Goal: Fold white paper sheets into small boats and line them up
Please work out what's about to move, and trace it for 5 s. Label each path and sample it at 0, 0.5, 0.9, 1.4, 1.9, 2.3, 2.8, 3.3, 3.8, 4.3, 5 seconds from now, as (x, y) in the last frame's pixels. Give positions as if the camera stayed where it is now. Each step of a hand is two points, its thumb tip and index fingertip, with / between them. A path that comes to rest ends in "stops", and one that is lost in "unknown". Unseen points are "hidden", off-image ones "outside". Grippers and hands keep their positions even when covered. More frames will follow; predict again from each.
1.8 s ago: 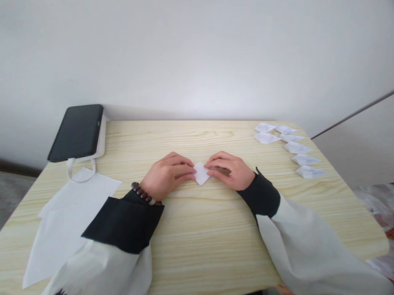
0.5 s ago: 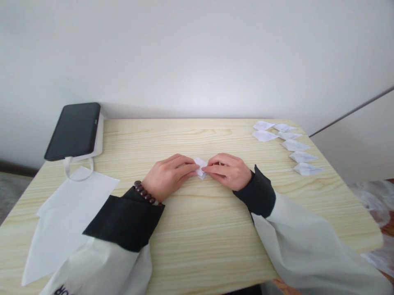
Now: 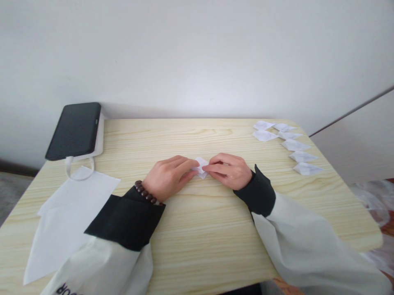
left hand: (196, 172)/(199, 167) (195, 171)/(198, 170) (193, 165)/(196, 164) (193, 164)/(196, 165) (192, 162)/(195, 160) (195, 165)/(196, 160) (198, 164)/(196, 162) (200, 164)/(197, 165) (195, 158)/(194, 169) (195, 159)/(195, 162) (197, 167)/(196, 162)
right hand: (209, 170)/(204, 171) (206, 170)/(202, 170) (204, 166)/(205, 166) (202, 162)/(203, 165) (203, 162)/(204, 163) (203, 163)/(207, 161) (201, 166)/(205, 168) (204, 168)/(207, 173) (207, 162)/(204, 162) (207, 165)/(203, 161) (204, 167)/(204, 166)

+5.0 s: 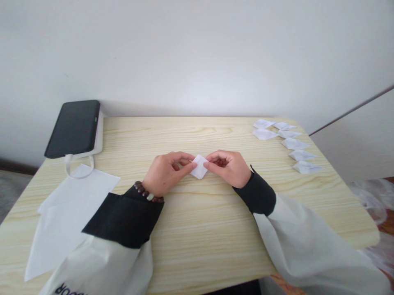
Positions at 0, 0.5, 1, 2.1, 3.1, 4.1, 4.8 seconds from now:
white folded paper boat: (199, 166) (196, 171) (196, 172) (196, 170) (193, 166) (190, 156) (192, 155)
left hand: (197, 165)/(196, 161) (193, 167)/(195, 169) (190, 171)/(195, 169) (196, 168)/(191, 168) (200, 168)/(197, 167) (191, 151)/(192, 162) (193, 157)/(192, 154)

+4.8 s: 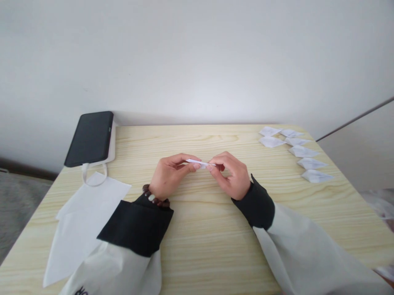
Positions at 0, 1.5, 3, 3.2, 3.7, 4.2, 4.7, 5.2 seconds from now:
white folded paper boat: (201, 164) (199, 172) (204, 171) stops
left hand: (202, 165)/(201, 162) (199, 162)/(199, 169) (207, 172)/(207, 164) (206, 170)/(208, 165) (207, 175)/(207, 169) (206, 176)/(208, 167) (205, 175)/(206, 170) (202, 172)/(203, 167)
right hand: (211, 166)/(208, 168) (207, 176)/(214, 187) (202, 183)/(206, 185) (200, 186)/(208, 185) (202, 182)/(209, 184) (204, 180)/(208, 184) (204, 180)/(209, 183) (207, 169)/(207, 163)

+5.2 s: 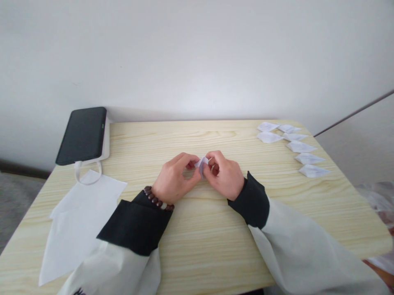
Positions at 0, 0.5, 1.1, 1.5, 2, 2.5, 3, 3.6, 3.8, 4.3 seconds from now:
left hand: (199, 169)/(200, 164) (194, 165)/(197, 167) (198, 166)/(197, 160) (195, 161)/(200, 157) (198, 161)/(196, 158) (203, 164)/(199, 165) (204, 170)/(202, 173) (205, 174)/(203, 177) (206, 174)/(203, 177) (202, 165)/(201, 163)
right hand: (204, 166)/(204, 160) (201, 168)/(203, 168) (208, 168)/(203, 161) (209, 165)/(201, 164) (210, 168)/(199, 164) (206, 163)/(204, 164) (204, 163)/(202, 164) (204, 166)/(204, 170) stops

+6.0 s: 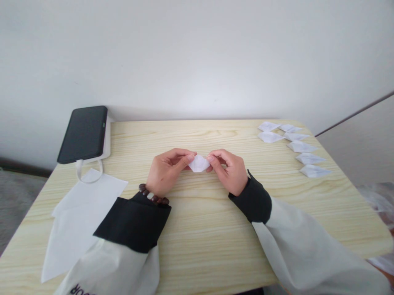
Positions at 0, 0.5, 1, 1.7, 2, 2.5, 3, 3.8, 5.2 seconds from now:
white folded paper boat: (199, 164) (199, 153) (196, 157) (198, 160) (199, 161) (198, 163) (199, 163) (201, 167) (202, 165)
left hand: (196, 156)/(195, 156) (184, 147)/(183, 151) (187, 149)/(185, 152) (197, 166)/(195, 167) (197, 163)/(194, 162) (195, 161)/(191, 162) (193, 160)/(186, 161) (197, 170)/(202, 167) (199, 166)/(200, 165)
right hand: (209, 158)/(207, 161) (216, 152)/(212, 153) (207, 168)/(202, 164) (208, 165)/(206, 165) (207, 161)/(208, 162) (206, 162)/(209, 163) (209, 161)/(215, 160) (212, 165)/(204, 168) (205, 168)/(204, 168)

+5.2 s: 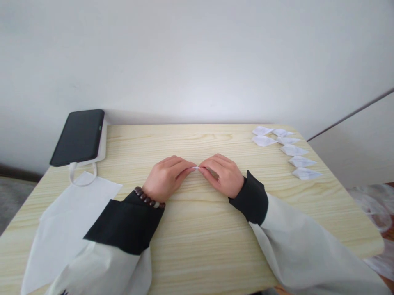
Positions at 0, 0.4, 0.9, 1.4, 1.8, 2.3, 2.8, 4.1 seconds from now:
white folded paper boat: (197, 168) (198, 170) (200, 168) (203, 174) (202, 172) (198, 171) stops
left hand: (194, 169)/(195, 168) (195, 168)/(192, 173) (190, 165)/(188, 172) (197, 173)/(179, 188) (197, 178)/(199, 174) (193, 172)/(198, 172) (193, 170)/(191, 173) (192, 172)/(194, 170)
right hand: (200, 171)/(199, 171) (203, 169)/(199, 172) (214, 160)/(206, 160) (207, 165)/(203, 167) (208, 162)/(204, 164) (202, 175)/(196, 171) (206, 170)/(198, 172) (208, 173)/(203, 174)

